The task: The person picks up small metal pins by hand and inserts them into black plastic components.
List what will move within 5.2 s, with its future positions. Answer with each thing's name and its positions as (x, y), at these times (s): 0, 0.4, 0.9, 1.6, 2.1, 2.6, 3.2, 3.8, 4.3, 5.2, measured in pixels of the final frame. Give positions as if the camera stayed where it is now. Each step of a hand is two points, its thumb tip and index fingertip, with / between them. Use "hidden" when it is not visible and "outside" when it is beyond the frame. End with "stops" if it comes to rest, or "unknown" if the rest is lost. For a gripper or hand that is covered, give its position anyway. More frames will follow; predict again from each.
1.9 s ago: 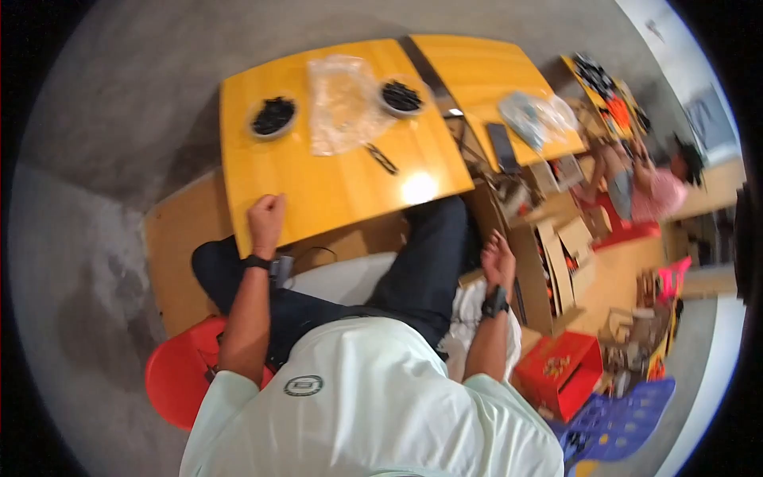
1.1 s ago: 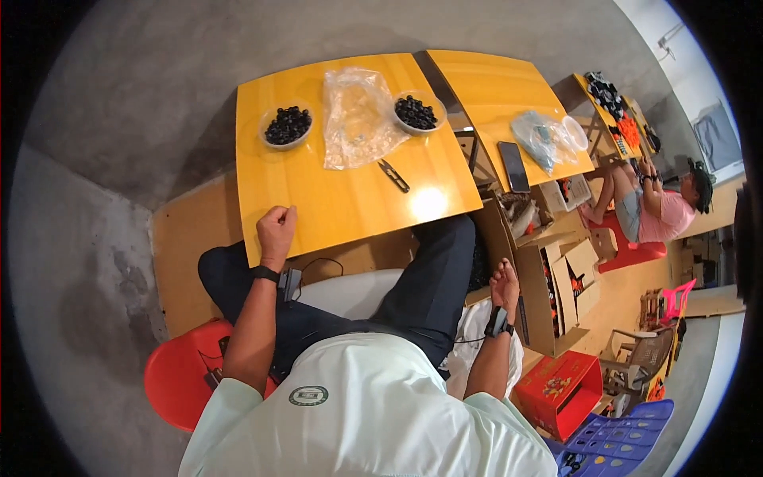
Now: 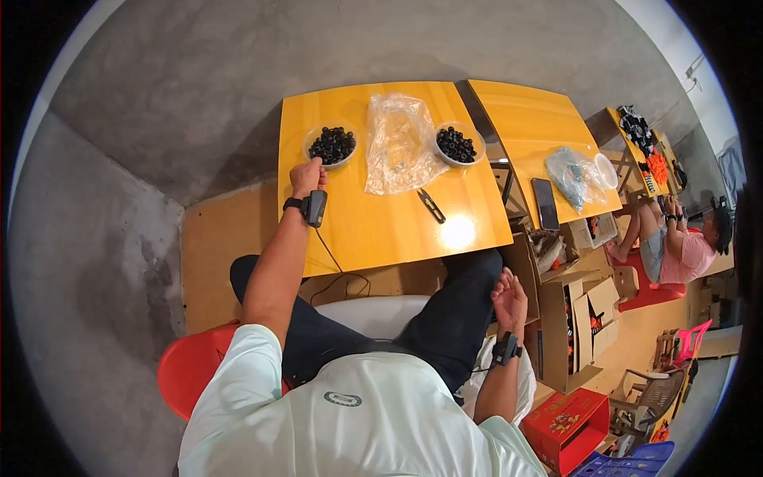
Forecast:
clear plastic bowl of black components: (331, 145) (331, 174) stops
small black plastic component: hidden hidden hidden (345, 199) (365, 220) stops
left hand: (320, 157)/(321, 170) (317, 188)/(318, 201) (350, 158)/(344, 157) (344, 205)/(343, 196) (366, 226)/(362, 221) (370, 224)/(365, 220) stops
right hand: (517, 277)/(506, 269) (463, 262)/(448, 257) (476, 269)/(461, 260) (436, 245)/(422, 240) (422, 222)/(413, 222) (401, 172)/(404, 167) (400, 170)/(399, 164) (395, 169)/(397, 165) (397, 161)/(399, 161) (407, 179)/(402, 177)

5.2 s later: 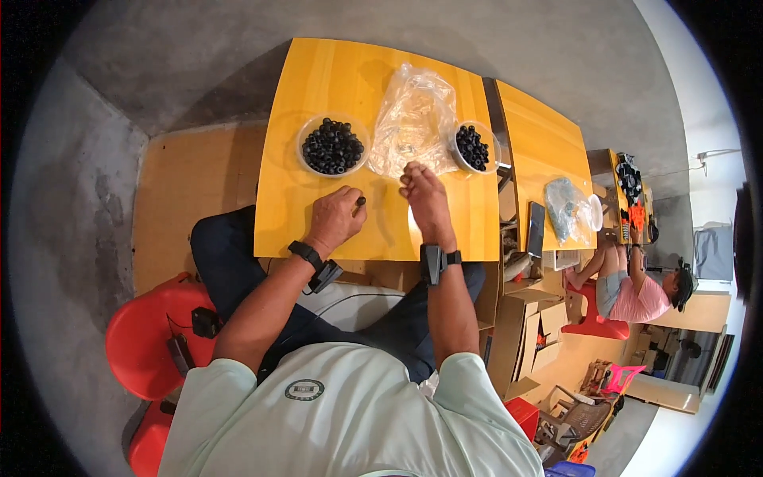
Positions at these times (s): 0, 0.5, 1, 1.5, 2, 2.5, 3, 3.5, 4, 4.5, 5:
small black plastic component: (361, 202) (362, 201) (362, 201) (366, 204) (366, 204) (366, 204) (362, 218) (364, 257) (365, 269) (365, 283) (363, 289)
small metal pin: (409, 166) (381, 205) (379, 204) (376, 204) (364, 217) (347, 211) (343, 210) (361, 257) hidden hidden hidden
left hand: (362, 206)/(358, 201) (365, 206)/(357, 201) (364, 206)/(360, 196) (361, 212)/(360, 196) (360, 226)/(362, 219) (344, 215)/(341, 210) (340, 215)/(338, 211) (356, 258)/(358, 252) (357, 270)/(366, 264) (350, 281)/(369, 267) (357, 294)/(376, 282)
right hand: (414, 170)/(408, 165) (388, 209)/(385, 202) (384, 207)/(381, 199) (379, 208)/(375, 201) (367, 223)/(361, 220) (366, 206)/(371, 194) (362, 219)/(362, 211) (357, 263)/(356, 252) (359, 273)/(357, 265) (360, 286)/(352, 274) (363, 291)/(350, 282)

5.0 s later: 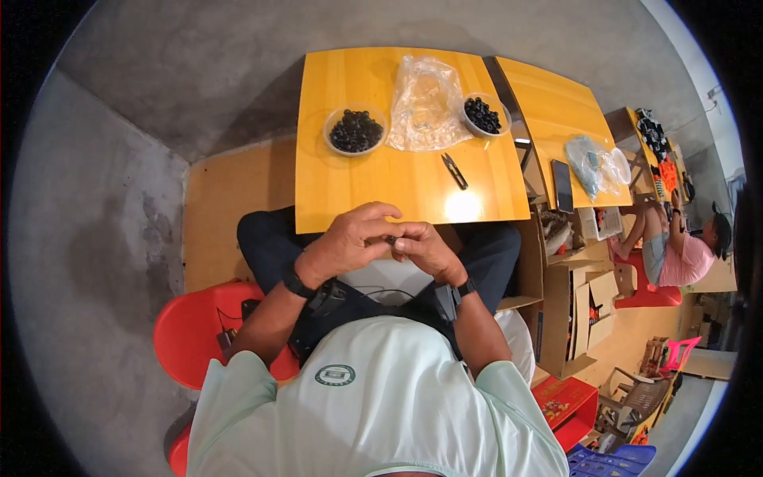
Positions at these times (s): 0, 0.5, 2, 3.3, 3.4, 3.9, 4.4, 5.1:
small black plastic component: (391, 240) (396, 221) (413, 187) (413, 186) (412, 186) stops
small metal pin: hidden hidden hidden (376, 178) (376, 178) (394, 180) (402, 183) (407, 186)
left hand: (387, 248)/(402, 233) (393, 226)/(396, 215) (345, 136)/(341, 135) (372, 185)/(372, 178) (374, 184)/(374, 176) (389, 180)/(391, 177) (399, 183)/(401, 182) (406, 188)/(406, 186)
right hand: (394, 247)/(382, 242) (407, 218)/(392, 222) (419, 188)/(409, 190) (418, 186)/(410, 191) (418, 185)/(409, 191) (416, 186)/(405, 190) stops

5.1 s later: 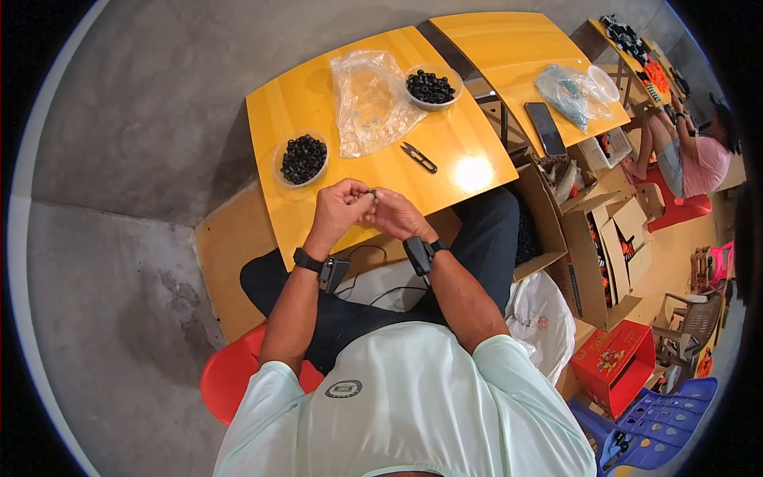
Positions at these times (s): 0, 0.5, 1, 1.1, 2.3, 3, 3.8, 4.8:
left hand: (370, 195)/(369, 193) (373, 197)/(372, 196) (370, 198)/(366, 195) (369, 199)/(366, 195) (372, 210)/(374, 202) (378, 197)/(373, 194) (366, 211)/(369, 217) (375, 249)/(380, 231)
right hand: (380, 191)/(369, 198) (378, 192)/(369, 198) (376, 193)/(365, 201) (376, 193)/(365, 201) (376, 201)/(363, 206) (377, 198)/(367, 202) (365, 226)/(365, 230) (377, 231)/(363, 239)

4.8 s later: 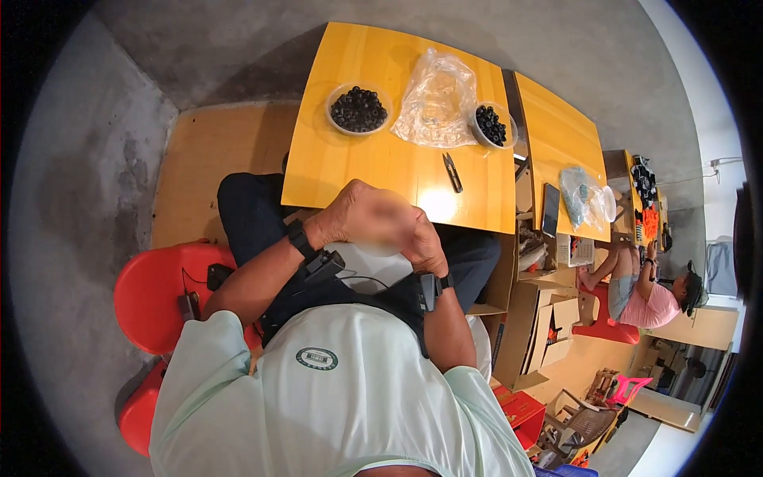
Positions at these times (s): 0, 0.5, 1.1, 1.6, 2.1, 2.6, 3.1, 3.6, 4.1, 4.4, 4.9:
left hand: (397, 227)/(410, 215) (388, 230)/(397, 223) (412, 216)/(409, 209) (413, 217)/(416, 215) (410, 210)/(413, 214) (376, 184)/(368, 188) (377, 187)/(368, 190) (376, 187)/(368, 189) (373, 188)/(365, 191) (376, 188)/(368, 192) (353, 142)/(351, 141)
right hand: (405, 213)/(382, 213) (398, 221)/(380, 221) (392, 213)/(384, 213) (394, 217)/(385, 215) (389, 213)/(384, 213) (415, 207)/(398, 209) (422, 208)/(405, 208) (432, 214)/(416, 214) (540, 262)/(536, 259) (524, 283)/(520, 284) (514, 234)/(506, 227)

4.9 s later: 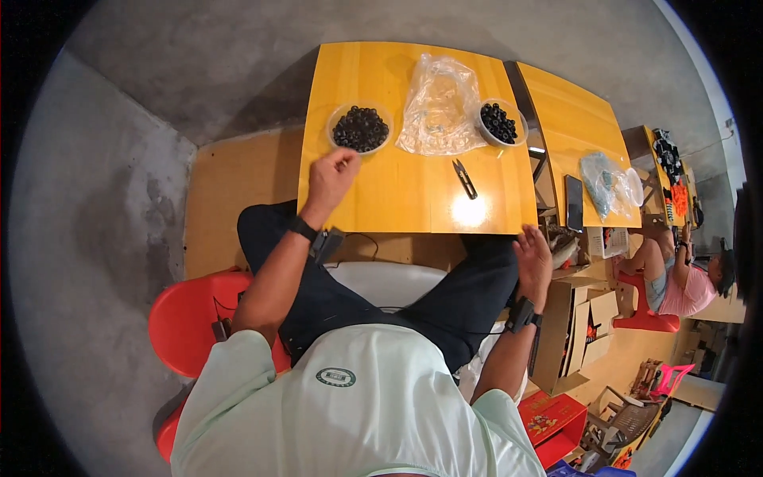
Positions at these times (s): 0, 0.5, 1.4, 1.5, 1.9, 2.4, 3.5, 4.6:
left hand: (359, 161)/(357, 161) (353, 129)/(348, 114) (357, 131)/(362, 123) (357, 131)/(363, 124) (356, 126)/(361, 119) (361, 127)/(361, 117) (367, 126)/(368, 115) (374, 128)/(373, 125)
right hand: (538, 234)/(529, 227) (441, 182)/(430, 179) (445, 180)/(433, 177) unknown

